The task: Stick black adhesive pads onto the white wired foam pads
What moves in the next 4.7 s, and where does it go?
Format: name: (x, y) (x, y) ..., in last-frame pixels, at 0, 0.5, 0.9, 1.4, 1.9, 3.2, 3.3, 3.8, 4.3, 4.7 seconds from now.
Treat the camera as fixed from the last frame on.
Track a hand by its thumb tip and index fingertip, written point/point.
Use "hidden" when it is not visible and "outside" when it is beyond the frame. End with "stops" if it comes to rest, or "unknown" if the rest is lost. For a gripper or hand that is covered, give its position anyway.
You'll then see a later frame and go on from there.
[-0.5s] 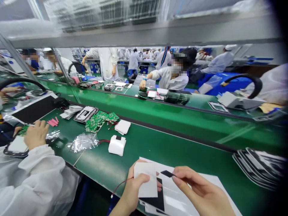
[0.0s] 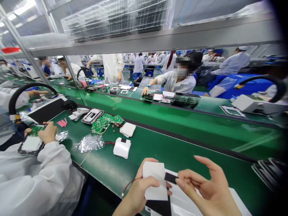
white wired foam pad: (155, 180) (154, 180) (157, 190) (159, 193) (158, 193) (160, 193) (160, 194) (152, 175) (147, 184) (122, 148)
black adhesive pad: (171, 178) (162, 172) (162, 178) (163, 179) (162, 178) (162, 180) (162, 180) (155, 168) (149, 170) (125, 138)
left hand: (159, 185)/(156, 162) (152, 169)/(157, 161) (161, 185)/(164, 172) (162, 183)/(163, 176) (162, 181)/(163, 175) (163, 178)/(161, 175) (162, 178)/(160, 174) (148, 157)/(148, 153) (147, 170)/(144, 168) (123, 162)/(119, 155)
right hand: (178, 174)/(186, 160) (167, 168)/(182, 161) (167, 170)/(183, 167) (168, 172)/(184, 170) (165, 171)/(182, 170) (168, 178)/(182, 173) (167, 177)/(181, 174) unknown

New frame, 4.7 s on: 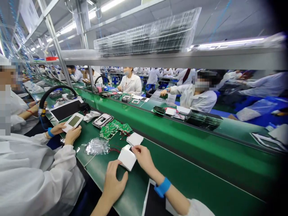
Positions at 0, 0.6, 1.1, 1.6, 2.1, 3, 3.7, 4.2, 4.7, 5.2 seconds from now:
stack of white wired foam pads with black stickers: (127, 163) (127, 161) (127, 161) (127, 154) (131, 153) (144, 120) (147, 119) (135, 116) stops
left hand: (126, 173)/(123, 164) (129, 169)/(125, 159) (127, 170)/(125, 160) (128, 174)/(123, 157) (127, 172)/(127, 161) (130, 173)/(130, 164) unknown
right hand: (134, 149)/(132, 153) (128, 155)/(129, 149) (125, 159)/(130, 154) (127, 155)/(130, 150) (133, 158)/(134, 151) (146, 123)/(146, 122) (147, 119)/(148, 119) (131, 141)/(135, 126) (132, 145)/(136, 130) (133, 139)/(135, 131)

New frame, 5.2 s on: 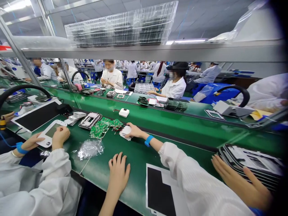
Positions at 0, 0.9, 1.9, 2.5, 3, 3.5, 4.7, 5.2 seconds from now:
left hand: (126, 163)/(127, 157) (126, 164)/(128, 159) (122, 131)/(123, 131) stops
right hand: (125, 133)/(126, 125) (125, 131)/(125, 128) (123, 135)/(127, 127) (123, 134)/(127, 127) (123, 134)/(127, 128) (122, 134)/(127, 127) (124, 120)/(122, 121) (128, 118)/(124, 123)

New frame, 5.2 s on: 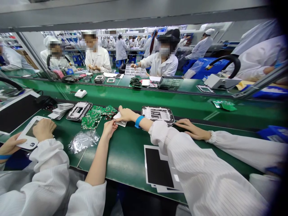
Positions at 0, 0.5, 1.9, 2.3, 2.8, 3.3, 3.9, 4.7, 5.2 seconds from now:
bunch of white wired foam pads: (118, 116) (118, 112) (172, 137) (184, 131) (202, 126) (203, 139) (228, 135) (193, 133) (156, 139)
left hand: (115, 118)/(116, 118) (115, 121)/(114, 121) (123, 122)/(120, 118) (123, 123)/(121, 120) (124, 121)/(121, 118) (169, 132)/(161, 132) (242, 135)/(225, 128) (199, 132)/(188, 122) unknown
right hand: (121, 103)/(117, 110) (115, 116)/(120, 107) (173, 123)/(160, 133) (183, 115)/(170, 128) (202, 109)/(188, 120) (200, 145)/(195, 127) (228, 158)/(224, 123) (196, 153)/(188, 115) unknown

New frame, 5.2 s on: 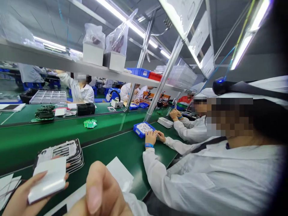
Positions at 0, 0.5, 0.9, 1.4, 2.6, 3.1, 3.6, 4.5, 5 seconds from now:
bunch of white wired foam pads: (34, 205) outside outside outside outside outside outside outside outside
black adhesive pad: hidden hidden hidden hidden hidden (74, 205) (80, 206) outside outside

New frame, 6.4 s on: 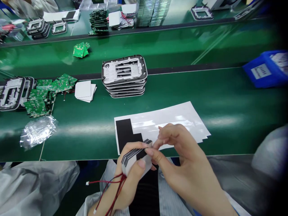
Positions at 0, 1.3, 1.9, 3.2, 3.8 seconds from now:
bunch of white wired foam pads: (135, 161) (86, 155) (108, 143) (119, 127) (117, 128)
black adhesive pad: (142, 154) (93, 111) (93, 117) stops
white wired foam pad: (140, 164) (94, 120) (93, 126) stops
left hand: (145, 158)/(146, 146) (83, 147)/(86, 135) (107, 134)/(108, 122) (118, 121)/(115, 113) (113, 122)/(113, 114)
right hand: (151, 144)/(159, 140) (91, 110)/(93, 108) (142, 133)/(141, 133) (141, 134)/(137, 133) (144, 138)/(144, 139)

